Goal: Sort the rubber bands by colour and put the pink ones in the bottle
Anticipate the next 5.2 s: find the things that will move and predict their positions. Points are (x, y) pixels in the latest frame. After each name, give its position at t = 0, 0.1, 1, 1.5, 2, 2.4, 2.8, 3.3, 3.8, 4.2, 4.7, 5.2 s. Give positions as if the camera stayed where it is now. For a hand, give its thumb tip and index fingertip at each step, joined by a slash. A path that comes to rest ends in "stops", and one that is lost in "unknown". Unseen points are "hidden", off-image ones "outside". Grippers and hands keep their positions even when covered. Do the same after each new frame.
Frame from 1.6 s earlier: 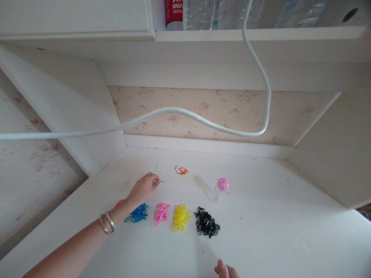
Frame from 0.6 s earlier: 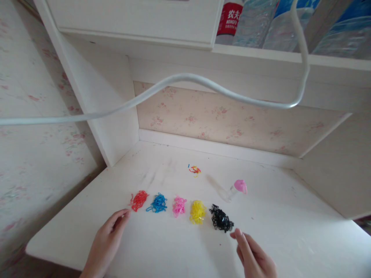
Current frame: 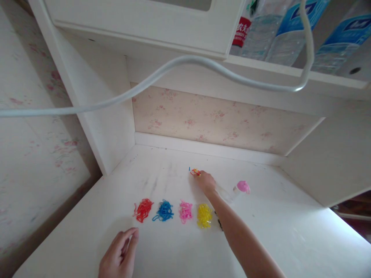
red rubber band: (194, 174) (194, 174) (191, 177) (153, 194) hidden hidden hidden hidden hidden hidden hidden hidden
left hand: (138, 236)/(136, 232) (138, 235)/(137, 232) (137, 237)/(139, 233) (139, 240)/(141, 236) (142, 239)/(142, 235) (143, 240)/(142, 238) (142, 240)/(142, 237) (142, 241)/(142, 237) (143, 240)/(143, 237) stops
right hand: (196, 175)/(199, 176) (196, 174)/(200, 176) (191, 177)/(190, 180) (156, 193)/(155, 198) (192, 178)/(195, 178) (198, 177)/(200, 178) (202, 178)/(200, 176) (195, 178)/(198, 177) (201, 175)/(201, 176) (194, 181)/(197, 178) (193, 179)/(195, 176) (195, 169)/(194, 169)

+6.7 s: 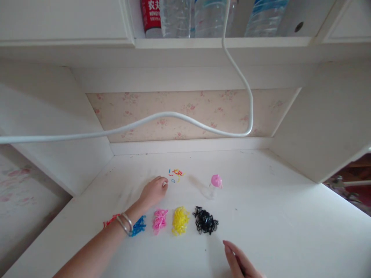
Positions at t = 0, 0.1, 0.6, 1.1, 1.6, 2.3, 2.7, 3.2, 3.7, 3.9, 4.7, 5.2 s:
red rubber band: (170, 175) (170, 175) (170, 175) (170, 175) (170, 178) (109, 219) hidden hidden hidden hidden hidden hidden
left hand: (166, 184)/(168, 183) (170, 178)/(172, 176) (164, 176)/(164, 178) (166, 177)/(166, 178) (169, 178)/(169, 178) (110, 217)/(110, 218) (97, 233)/(100, 231) (102, 266)/outside (99, 268)/outside (100, 269)/outside (108, 259)/outside (172, 190)/(170, 189)

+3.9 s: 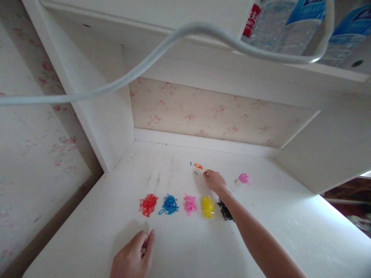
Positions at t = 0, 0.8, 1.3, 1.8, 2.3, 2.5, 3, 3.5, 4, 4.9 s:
blue rubber band: (196, 173) (196, 173) (196, 173) (199, 173) (201, 173) (198, 174) (180, 186) (171, 199) hidden hidden
left hand: (154, 235)/(147, 250) (162, 228)/(155, 244) (202, 180)/(198, 179) (201, 174)/(198, 170) (203, 173)/(199, 169) (201, 172)/(197, 168) (185, 186)/(183, 188) (175, 200)/(175, 202) (173, 226)/(172, 224) (168, 224)/(169, 226)
right hand: (205, 174)/(204, 175) (225, 212)/(220, 218) (235, 233)/(227, 233) (238, 236)/(229, 238) (238, 238)/(229, 236) (239, 238)/(230, 239) (237, 238)/(229, 239) (235, 237)/(228, 238) (232, 235)/(226, 235) unknown

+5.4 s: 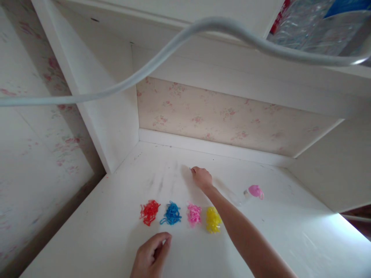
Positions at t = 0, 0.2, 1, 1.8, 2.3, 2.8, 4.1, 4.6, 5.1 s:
blue rubber band: (191, 169) (186, 178) hidden hidden hidden hidden hidden hidden hidden
red rubber band: hidden (202, 171) (202, 171) (202, 171) (202, 170) (153, 194) hidden hidden hidden
yellow rubber band: hidden hidden hidden hidden hidden (213, 177) (212, 176) (214, 188) (226, 215)
left hand: (172, 240)/(173, 241) (172, 241)/(173, 241) (181, 246)/(182, 248) (206, 172)/(204, 172) (206, 171)/(205, 172) (159, 197)/(156, 197) (156, 246)/(148, 269) (156, 246)/(149, 269) (157, 249)/(151, 268)
right hand: (193, 171)/(194, 172) (188, 179)/(187, 182) (238, 233)/(231, 231) (266, 244)/(258, 244) (264, 243)/(256, 243) (262, 245)/(256, 242) (214, 178)/(215, 176) (218, 188)/(215, 189) (233, 220)/(227, 219)

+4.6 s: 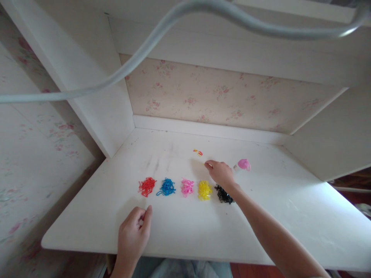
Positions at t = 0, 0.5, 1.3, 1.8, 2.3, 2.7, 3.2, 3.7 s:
yellow rubber band: (205, 164) (214, 185) hidden hidden hidden hidden hidden hidden
left hand: (150, 210)/(145, 226) (151, 212)/(147, 225) (206, 212)/(201, 198) (200, 199)/(198, 185) (202, 196)/(200, 184) (201, 194)/(201, 187) (199, 161)/(198, 160) (197, 154)/(194, 150)
right hand: (208, 164)/(207, 165) (219, 189)/(215, 189) (245, 220)/(237, 216) stops

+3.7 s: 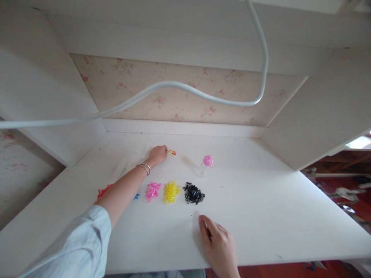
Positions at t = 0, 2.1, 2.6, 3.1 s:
right hand: (204, 222)/(199, 219) (174, 156)/(175, 156) (173, 153)/(176, 153) (170, 152)/(174, 157)

